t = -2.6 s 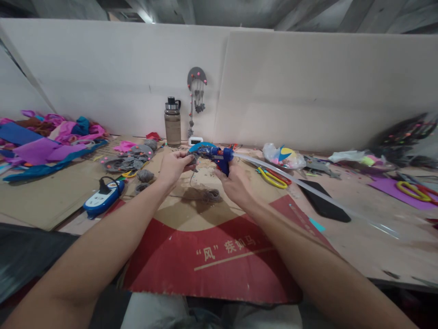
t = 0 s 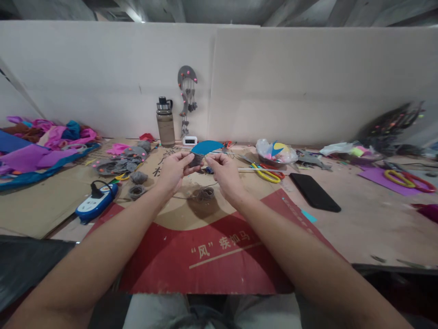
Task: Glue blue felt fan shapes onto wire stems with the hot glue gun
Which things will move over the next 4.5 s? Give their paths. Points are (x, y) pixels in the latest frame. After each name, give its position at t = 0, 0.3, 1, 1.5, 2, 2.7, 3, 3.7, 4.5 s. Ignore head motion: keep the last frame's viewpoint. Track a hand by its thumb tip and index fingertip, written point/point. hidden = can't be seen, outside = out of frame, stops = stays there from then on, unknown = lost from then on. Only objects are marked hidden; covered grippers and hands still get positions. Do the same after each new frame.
blue felt crescent partly wrapped in gray yarn: (203, 151) (205, 152) (205, 153) (205, 158) (207, 157) (204, 157) (198, 160) (195, 157) (183, 149)
left hand: (195, 155)/(195, 156) (194, 154)/(194, 157) (193, 156)/(195, 157) (194, 160)/(196, 161) (197, 158)/(199, 160) (204, 166)/(203, 164) (202, 167)/(202, 171) (200, 162)/(194, 163) (187, 154)/(184, 157)
right hand: (208, 157)/(209, 161) (209, 156)/(209, 160) (208, 157)/(210, 162) (206, 162)/(209, 166) (208, 161)/(212, 165) (206, 162)/(206, 163) (205, 164)/(200, 168) (209, 164)/(210, 162) (220, 166)/(225, 168)

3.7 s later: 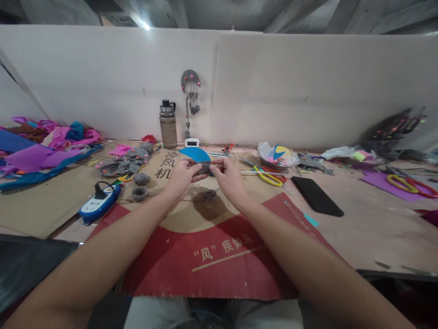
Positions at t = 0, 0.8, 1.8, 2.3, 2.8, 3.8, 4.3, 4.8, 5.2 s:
blue hot glue gun: hidden (220, 174) (220, 155) (217, 157) (217, 158) (223, 158) (221, 163) (218, 168) (216, 172)
blue felt crescent partly wrapped in gray yarn: (198, 159) (186, 151) (186, 153) (186, 153) (186, 151) (183, 149) (197, 153) stops
left hand: (203, 164)/(197, 165) (190, 156)/(188, 159) (192, 159)/(189, 162) (192, 159)/(189, 164) (191, 159)/(189, 162) (187, 155)/(184, 158) (199, 160)/(197, 160) stops
right hand: (212, 166)/(213, 165) (223, 168)/(227, 171) (215, 168)/(217, 161) (212, 170)/(212, 156) (213, 170)/(213, 159) (218, 170)/(220, 166) (204, 168)/(214, 161) (211, 161)/(214, 164) (213, 160)/(213, 163)

